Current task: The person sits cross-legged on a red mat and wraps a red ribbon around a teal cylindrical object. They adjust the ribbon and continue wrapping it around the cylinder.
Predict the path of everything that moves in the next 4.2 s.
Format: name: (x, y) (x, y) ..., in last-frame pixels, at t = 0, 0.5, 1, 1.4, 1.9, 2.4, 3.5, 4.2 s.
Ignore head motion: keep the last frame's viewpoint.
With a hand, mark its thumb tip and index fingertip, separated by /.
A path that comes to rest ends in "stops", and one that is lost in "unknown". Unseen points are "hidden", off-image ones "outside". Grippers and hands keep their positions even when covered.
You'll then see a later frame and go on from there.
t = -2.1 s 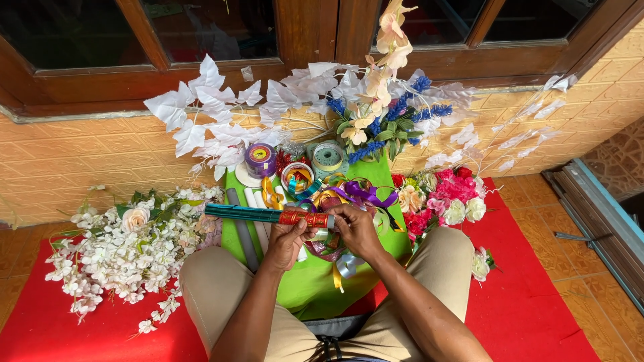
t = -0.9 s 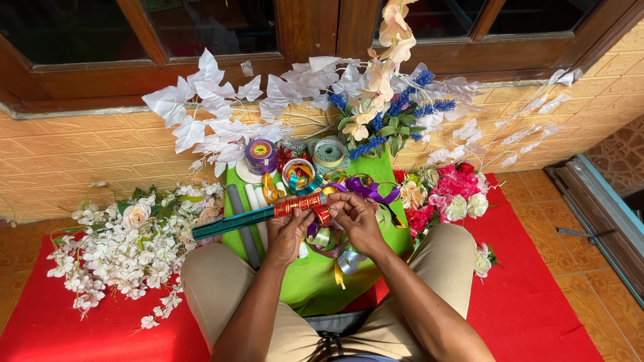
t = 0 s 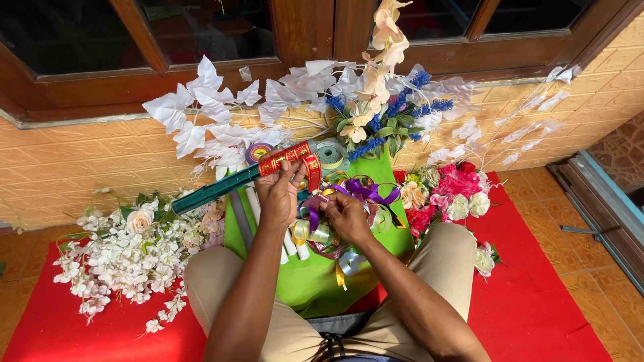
teal metallic cylinder: (241, 178) (248, 187) (260, 206) (265, 214) (278, 215) (279, 214) (283, 221) (282, 226)
red ribbon with gold print: (292, 158) (301, 174) (306, 200) (314, 215) (322, 220) (321, 220) (324, 226) (322, 221)
left hand: (286, 163)/(281, 153) (294, 179)/(292, 168) (300, 200)/(300, 192) (307, 218)/(308, 212) (320, 222)/(320, 217) (317, 221)/(317, 219) (319, 221)/(310, 217) (322, 226)/(309, 217)
right hand: (324, 206)/(323, 205) (334, 199)/(336, 186) (332, 213)/(327, 206) (341, 217)/(328, 204) (345, 209)/(345, 212) (346, 210)/(348, 215) (341, 218)/(341, 223) (345, 218)/(347, 214)

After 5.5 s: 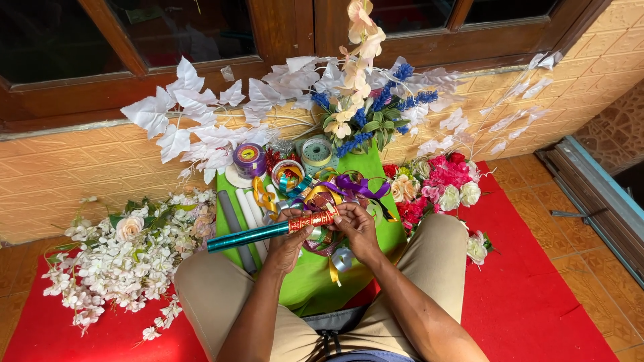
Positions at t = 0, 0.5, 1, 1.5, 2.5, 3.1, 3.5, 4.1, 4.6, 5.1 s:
teal metallic cylinder: (272, 231) (268, 220) (273, 216) (266, 213) (319, 210) (342, 200) (351, 198) (361, 196) stops
red ribbon with gold print: (311, 221) (309, 218) (310, 216) (303, 219) (326, 240) (337, 236) (340, 232) (345, 225) (341, 225) (338, 223)
left hand: (313, 227)/(299, 214) (306, 222)/(298, 212) (308, 220)/(307, 212) (322, 229)/(308, 210) (335, 262)/(337, 235) (338, 252)/(342, 240) (334, 240)/(331, 232) (335, 243)/(333, 233) (327, 231)/(327, 230) (323, 228)/(322, 228)
right hand: (336, 218)/(337, 208) (334, 219)/(335, 210) (334, 222)/(334, 209) (325, 229)/(327, 218) (333, 221)/(324, 213) (340, 213)/(340, 203) (344, 206)/(348, 200) (357, 199)/(361, 198) stops

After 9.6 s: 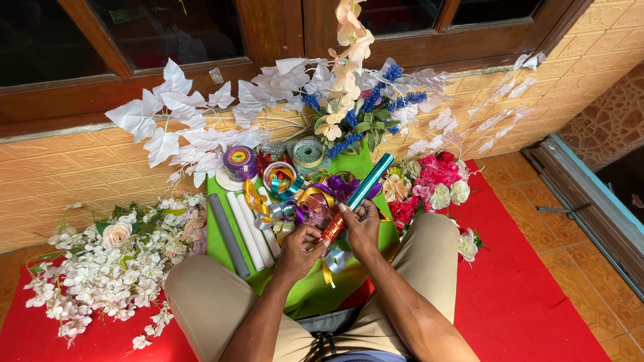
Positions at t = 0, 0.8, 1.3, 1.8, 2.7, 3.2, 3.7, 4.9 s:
teal metallic cylinder: (356, 200) (358, 200) (354, 202) (344, 204) (306, 214) (289, 213) (284, 222) (282, 215)
red ribbon with gold print: (333, 228) (332, 227) (330, 231) (330, 237) (324, 250) (322, 233) (318, 237) (316, 231)
left hand: (324, 243)/(319, 238) (327, 241)/(322, 233) (333, 243)/(321, 233) (327, 241)/(332, 236) (315, 228)/(318, 231) (273, 222)/(284, 213) (264, 213)/(273, 204) (297, 218)/(292, 208)
right hand: (344, 206)/(356, 203) (347, 205)/(359, 202) (342, 208)/(356, 203) (357, 200)/(353, 192) (319, 227)/(315, 214) (313, 239)/(309, 219) (310, 243)/(308, 224) (311, 239)/(313, 217)

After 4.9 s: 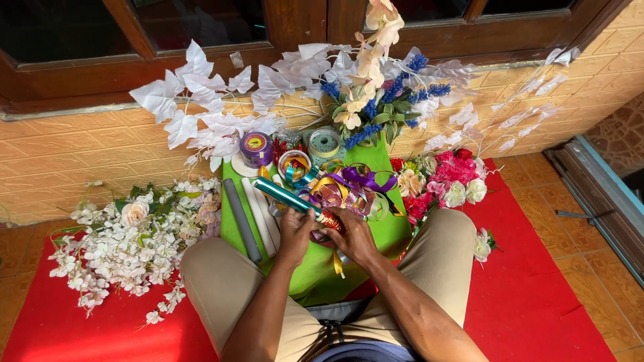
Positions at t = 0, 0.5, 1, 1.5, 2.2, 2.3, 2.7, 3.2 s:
teal metallic cylinder: (297, 204) (280, 204) (280, 221) (276, 220) (290, 221) (293, 222) (297, 225) (306, 217)
red ribbon with gold print: (330, 222) (315, 215) (312, 244) (308, 246) (318, 253) (319, 256) (319, 260) (325, 249)
left hand: (311, 208)/(307, 198) (269, 201)/(276, 188) (262, 202)/(280, 209) (267, 198)/(274, 213) (262, 212)/(290, 209) (265, 209)/(293, 207) (271, 209)/(302, 204) (305, 207)/(304, 201)
right hand: (324, 230)/(327, 208) (360, 198)/(352, 191) (348, 205)/(343, 195) (346, 205)/(337, 203) (316, 241)/(310, 236) (314, 250)/(312, 242) (312, 259)/(316, 255) (316, 249)/(323, 242)

